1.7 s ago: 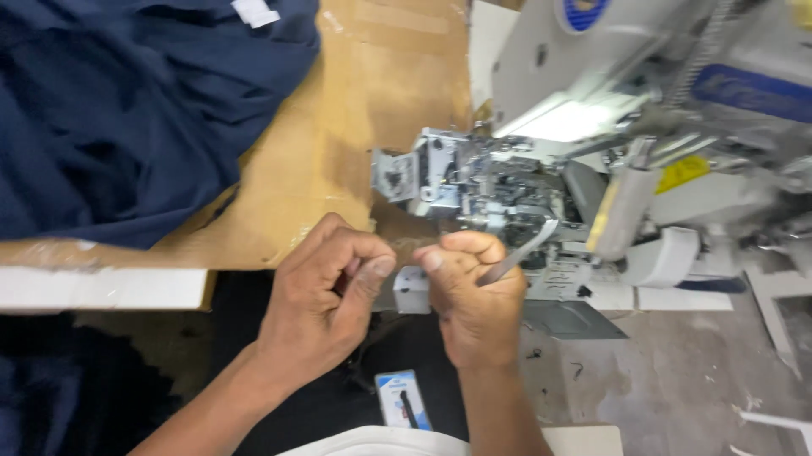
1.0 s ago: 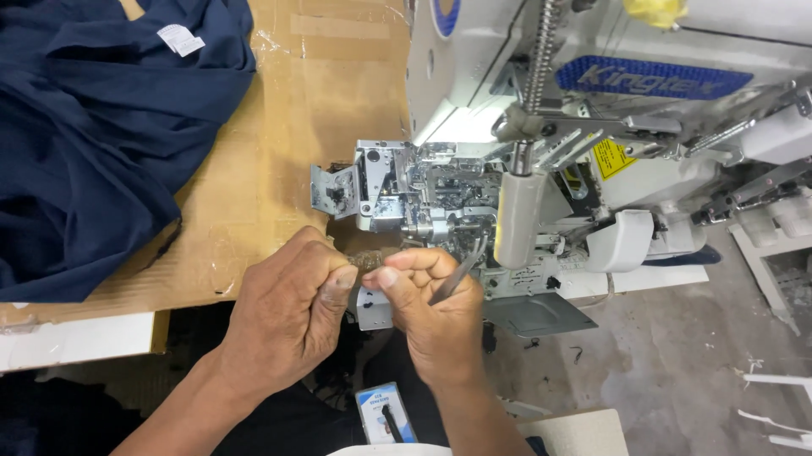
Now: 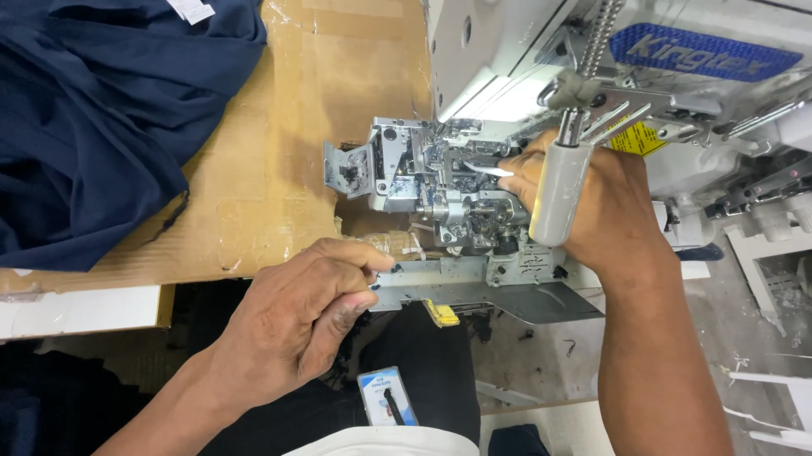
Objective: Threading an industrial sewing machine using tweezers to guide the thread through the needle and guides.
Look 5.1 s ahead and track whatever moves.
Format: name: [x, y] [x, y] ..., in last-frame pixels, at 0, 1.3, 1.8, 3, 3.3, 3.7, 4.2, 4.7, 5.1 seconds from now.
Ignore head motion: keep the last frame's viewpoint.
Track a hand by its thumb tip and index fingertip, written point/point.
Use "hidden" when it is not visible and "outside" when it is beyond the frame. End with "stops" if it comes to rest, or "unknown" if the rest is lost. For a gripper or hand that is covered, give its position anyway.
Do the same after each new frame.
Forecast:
metal tweezers: [497, 172] [540, 258] [494, 191] [493, 186] [491, 188] [484, 187] [476, 184] [468, 182] [486, 183]
left hand: [358, 300]/[362, 298] [341, 264]/[337, 272] [335, 268]/[331, 289] [333, 256]/[331, 272] [312, 255]/[312, 266] [338, 256]/[334, 273] [328, 254]/[326, 273] [324, 256]/[321, 275] [332, 256]/[329, 271]
right hand: [513, 183]/[506, 171] [515, 271]/[502, 238] [505, 200]/[518, 202] [470, 183]/[485, 198] [515, 192]/[499, 182] [465, 181]/[480, 203] [474, 180]/[476, 195] [488, 187]/[480, 189] [494, 177]/[507, 193]

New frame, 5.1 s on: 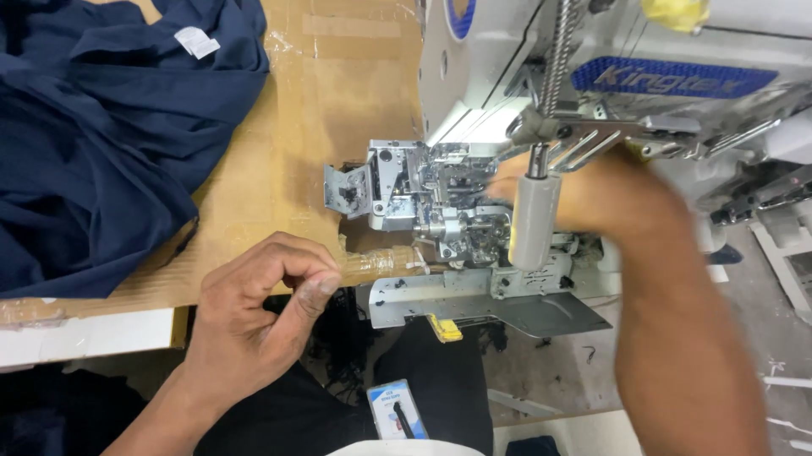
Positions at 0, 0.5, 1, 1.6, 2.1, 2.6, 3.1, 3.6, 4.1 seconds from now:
metal tweezers: [482, 196] hidden hidden [423, 323] [420, 344] [423, 336] [401, 308] [397, 303] [424, 301]
thin sewing thread: hidden hidden hidden hidden hidden hidden [359, 282] [372, 283] [388, 276]
left hand: [327, 276]/[325, 291] [324, 274]/[322, 289] [356, 280]/[353, 294] [346, 266]/[367, 269] [339, 255]/[340, 279] [316, 286]/[322, 286] [337, 268]/[340, 298] [356, 273]/[356, 293] [355, 280]/[359, 257]
right hand: [489, 190]/[505, 205] [522, 189]/[496, 140] [531, 210]/[566, 222] [424, 333]/[425, 308] [432, 361]/[433, 335] [421, 339]/[427, 321] [405, 320]/[408, 298] [409, 315]/[406, 299] [424, 304]/[422, 302]

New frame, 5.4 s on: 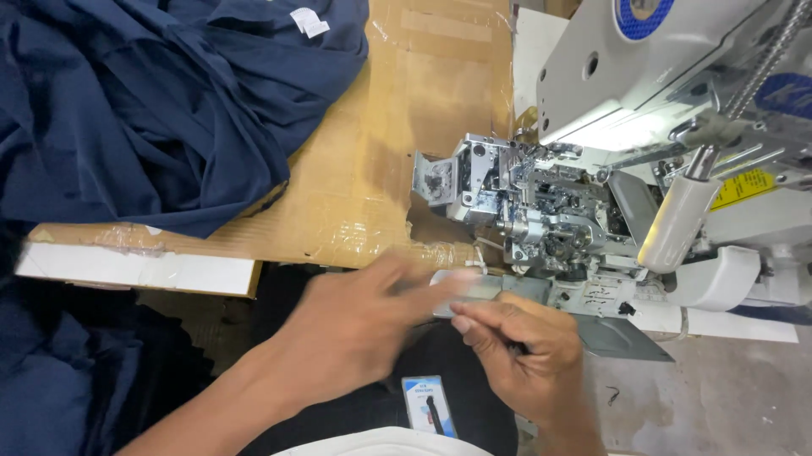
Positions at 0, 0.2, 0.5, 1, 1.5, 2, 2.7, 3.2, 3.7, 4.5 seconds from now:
metal tweezers: [514, 345] [539, 325] [523, 258] [550, 253] [552, 250] [492, 297] [548, 323] [555, 327] [563, 330] [518, 271]
thin sewing thread: hidden hidden [445, 252] [450, 238] [465, 223] hidden hidden [493, 238] [487, 251] hidden
left hand: [400, 315]/[457, 277] [450, 302]/[441, 300] [433, 262]/[435, 251] [430, 225]/[430, 249] [454, 203]/[428, 244] [499, 241]/[459, 264] [482, 221]/[468, 263] [484, 219]/[467, 269] [491, 223]/[468, 268] [329, 158]/[312, 187]
right hand: [461, 323]/[455, 307] [481, 307]/[472, 302] [463, 241]/[452, 246] [470, 230]/[497, 229] [478, 232]/[496, 232] [466, 310]/[479, 261] [492, 284]/[499, 273] [513, 295]/[525, 285] [517, 284]/[518, 291] [503, 200]/[497, 224]

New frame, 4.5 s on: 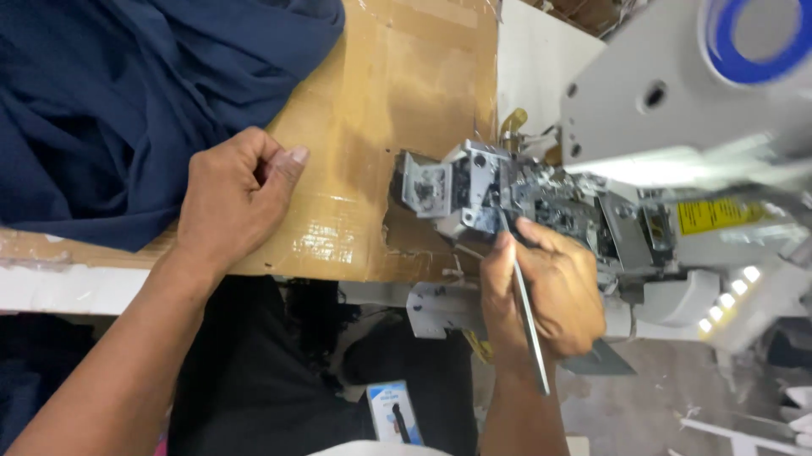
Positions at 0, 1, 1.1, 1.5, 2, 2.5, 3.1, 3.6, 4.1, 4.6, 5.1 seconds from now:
metal tweezers: [525, 307] [516, 292] [516, 292] [515, 295] [511, 291] [510, 291] [525, 303] [515, 295] [501, 294] [516, 291] [529, 287]
left hand: [299, 153]/[276, 184] [309, 169]/[280, 192] [309, 170]/[279, 193] [311, 170]/[281, 194] [311, 172]/[281, 195] [311, 171]/[282, 193] [503, 201]/[501, 200] [447, 157]/[448, 182] [287, 152]/[288, 151] stops
right hand: [514, 228]/[502, 251] [504, 218]/[499, 245] [503, 217]/[500, 242] [507, 215]/[497, 243] [506, 215]/[498, 244] [506, 215]/[497, 244] [512, 236]/[500, 249] [507, 224]/[499, 246] [502, 218]/[494, 259] [505, 213]/[500, 267] [514, 209]/[508, 265]

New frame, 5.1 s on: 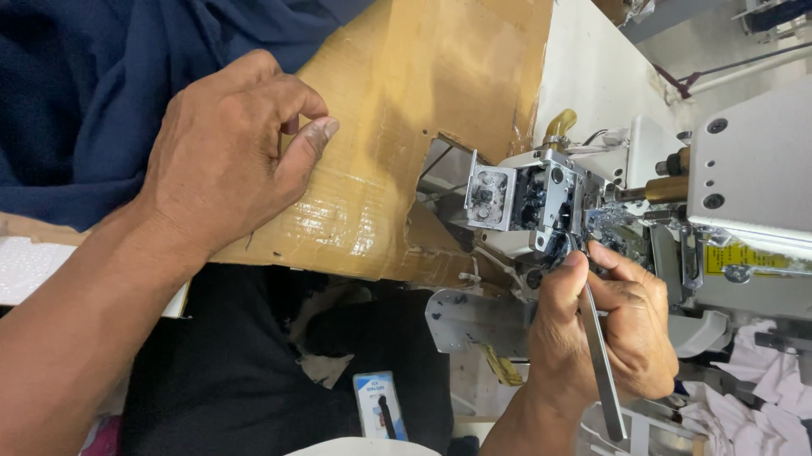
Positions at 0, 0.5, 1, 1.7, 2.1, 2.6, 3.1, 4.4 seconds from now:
metal tweezers: [593, 332] [598, 336] [600, 334] [587, 331] [584, 328] [584, 328] [584, 324] [574, 319]
right hand: [590, 244]/[565, 300] [596, 249]/[566, 296] [598, 248]/[569, 293] [591, 251]/[563, 290] [594, 248]/[560, 290] [591, 248]/[563, 291] [591, 244]/[562, 285] [572, 241]/[567, 268]

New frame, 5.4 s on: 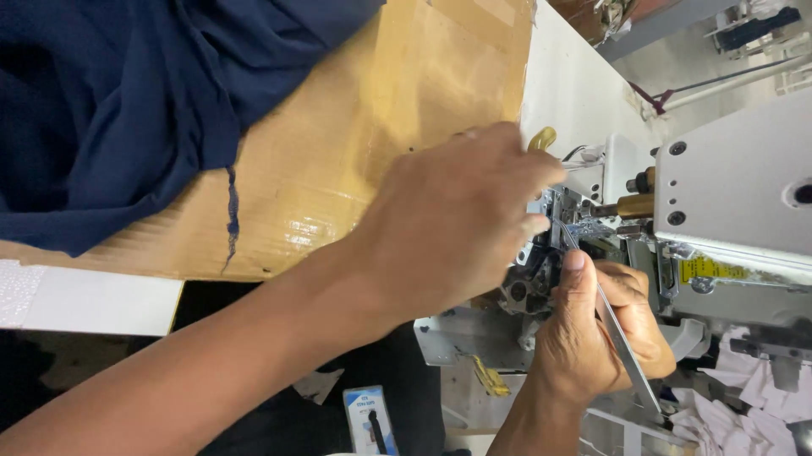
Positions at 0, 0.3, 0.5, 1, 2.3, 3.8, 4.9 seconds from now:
metal tweezers: [609, 322] [613, 322] [616, 330] [638, 403] [631, 393] [575, 370] [562, 343]
thin sewing thread: hidden [562, 220] [573, 203] hidden hidden hidden hidden
left hand: [522, 204]/[534, 187] [521, 204]/[528, 217] [523, 175]/[533, 189] [485, 42]/[487, 62] [525, 210]/[537, 211] [481, 201]/[474, 214] [519, 171]/[536, 165]
right hand: [578, 245]/[575, 325] [579, 249]/[575, 330] [586, 260]/[558, 298] [628, 354]/[596, 372] [631, 353]/[605, 349] [567, 318]/[565, 291] [511, 322]/[497, 281]

